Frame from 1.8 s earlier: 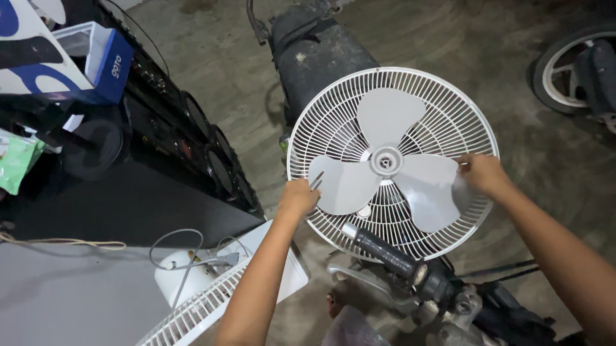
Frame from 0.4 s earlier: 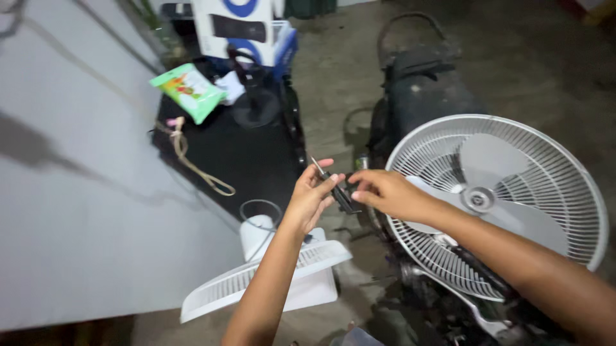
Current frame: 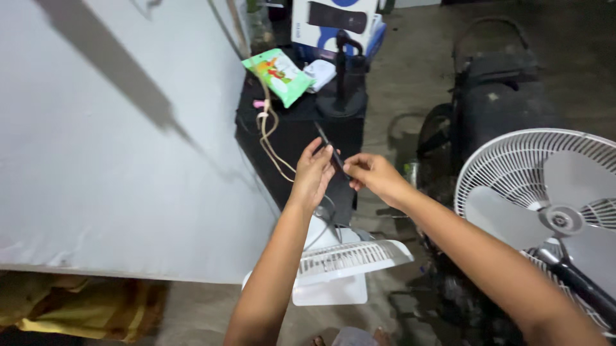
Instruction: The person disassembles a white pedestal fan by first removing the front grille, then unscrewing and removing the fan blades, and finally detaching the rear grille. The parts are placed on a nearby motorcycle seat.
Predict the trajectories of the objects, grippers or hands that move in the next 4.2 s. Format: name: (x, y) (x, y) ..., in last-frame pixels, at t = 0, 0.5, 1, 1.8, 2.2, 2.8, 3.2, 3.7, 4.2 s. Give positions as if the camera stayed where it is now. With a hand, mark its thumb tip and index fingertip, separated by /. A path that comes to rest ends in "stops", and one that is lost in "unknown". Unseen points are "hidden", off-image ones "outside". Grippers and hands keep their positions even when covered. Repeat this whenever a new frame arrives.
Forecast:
black-handled screwdriver: (334, 158) (304, 119) hidden hidden hidden hidden hidden hidden hidden
left hand: (328, 148)/(322, 138) (296, 153)/(295, 144) (284, 164)/(287, 154) (276, 191)/(286, 182) (273, 208)/(294, 190) (277, 250)/(304, 215) (265, 328)/(300, 294) outside/(303, 336) (276, 332)/(265, 331)
right hand: (346, 167)/(345, 169) (308, 120)/(305, 126) (309, 114)/(315, 110) (321, 159)/(320, 157) (336, 196)/(329, 186) (328, 254)/(329, 224) (329, 335)/(327, 309) outside/(336, 342) (328, 276)/(341, 265)

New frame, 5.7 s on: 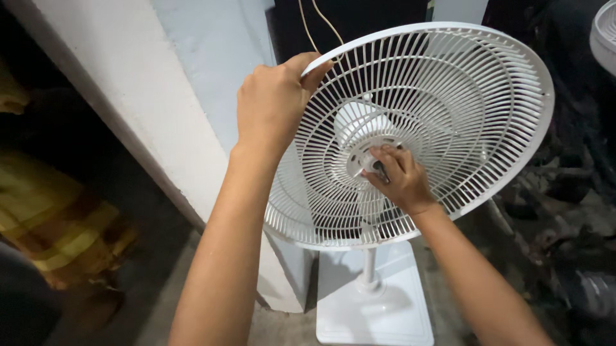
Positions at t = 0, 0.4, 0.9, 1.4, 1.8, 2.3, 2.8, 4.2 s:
white plastic ring lock nut: (379, 163) (378, 164) (375, 159) (380, 160) (378, 156) (381, 157) (369, 155) (372, 150)
left hand: (328, 66)/(316, 59) (326, 63)/(318, 57) (329, 64)/(317, 58) (337, 62)/(325, 57) (327, 62)/(315, 57) (330, 65)/(317, 55) (321, 63)/(312, 54) (279, 88)/(292, 87)
right hand: (365, 174)/(374, 150) (362, 162)/(374, 150) (357, 160)/(383, 147) (360, 162)/(396, 150) (361, 145)/(387, 152) (362, 150)/(387, 148) (352, 165)/(374, 146) (355, 148)/(378, 141)

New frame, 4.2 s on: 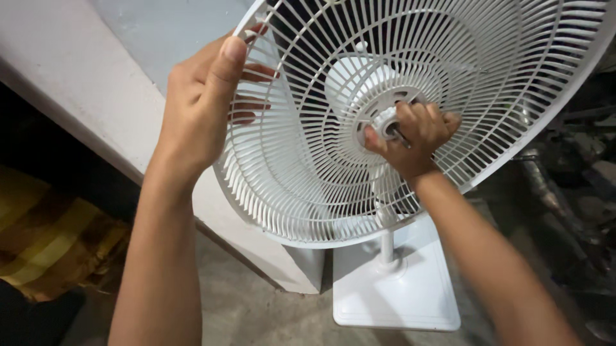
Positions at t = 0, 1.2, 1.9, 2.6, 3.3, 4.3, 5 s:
white plastic ring lock nut: (390, 125) (384, 133) (384, 137) (373, 137) (382, 134) (382, 132) (380, 140)
left hand: (233, 42)/(268, 42) (219, 44)/(244, 27) (219, 63)/(181, 6) (209, 99)/(216, 39) (215, 96)/(215, 37) (227, 112)/(216, 37) (236, 129)/(214, 39)
right hand: (367, 124)/(398, 113) (386, 163)/(403, 127) (359, 141)/(395, 123) (356, 170)/(379, 133) (370, 130)/(402, 122) (399, 110)/(378, 125) (362, 142)/(403, 119)

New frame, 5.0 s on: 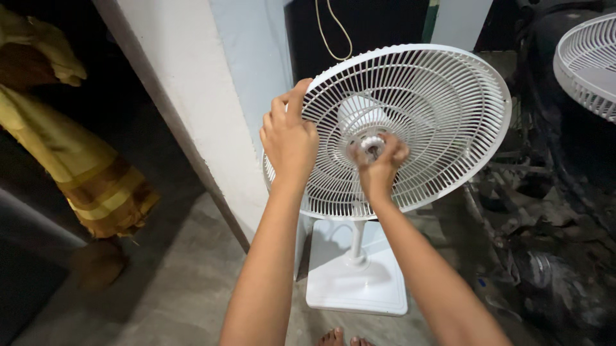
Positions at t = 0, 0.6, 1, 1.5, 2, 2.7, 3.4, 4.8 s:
right hand: (360, 147)/(387, 136) (363, 147)/(382, 139) (387, 137)/(396, 146) (368, 146)/(388, 143) (398, 145)/(383, 162) (364, 159)/(374, 146) (379, 137)/(376, 142) (363, 160)/(375, 146)

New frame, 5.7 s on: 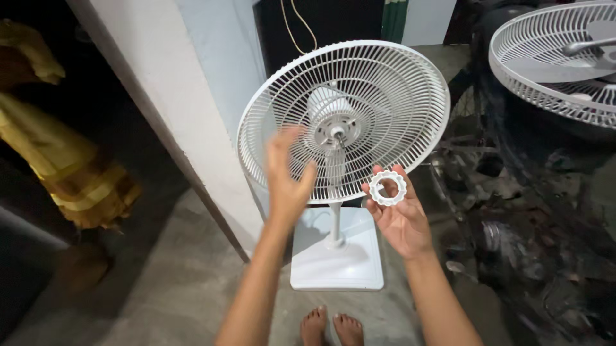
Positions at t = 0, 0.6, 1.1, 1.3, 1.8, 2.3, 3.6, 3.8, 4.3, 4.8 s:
white front fan grille with three-blade propeller: (568, 62) (568, 62) (568, 62) (568, 62) (568, 62) (568, 62) (568, 62) (568, 62) (426, 56) (403, 9)
white plastic ring lock nut: (388, 188) (591, 97) outside outside hidden hidden hidden hidden outside (581, 234)
left hand: (311, 164)/(300, 130) (450, 168)/(456, 142) (559, 156)/(565, 118) (562, 150)/(562, 111) (513, 160)/(510, 129) (464, 124)/(462, 133) (360, 262)/(351, 235) (341, 217)/(333, 202) (331, 104)/(356, 109) (352, 30)/(329, 41)
right hand: (398, 203)/(395, 167) (517, 126)/(520, 110) outside (603, 103)/outside (614, 129)/(615, 122) outside outside (550, 334)/(559, 322) (514, 200)/(520, 177) (490, 115)/(498, 90)

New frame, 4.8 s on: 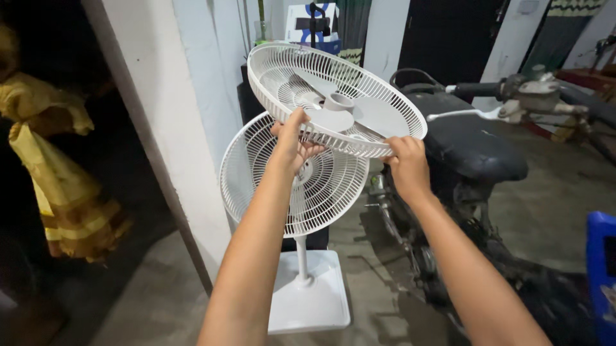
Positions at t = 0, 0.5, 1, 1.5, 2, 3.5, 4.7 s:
white front fan grille with three-blade propeller: (337, 102) (329, 105) (241, 201) (77, 330) outside outside outside
white plastic ring lock nut: (359, 167) (346, 146) (242, 288) outside outside outside hidden
left hand: (305, 113)/(293, 118) (284, 150)/(286, 147) (183, 325)/(184, 336) outside outside outside (199, 219)/(190, 210)
right hand: (385, 159)/(386, 145) (394, 163)/(388, 151) (334, 271)/(324, 267) outside outside outside (264, 215)/(266, 199)

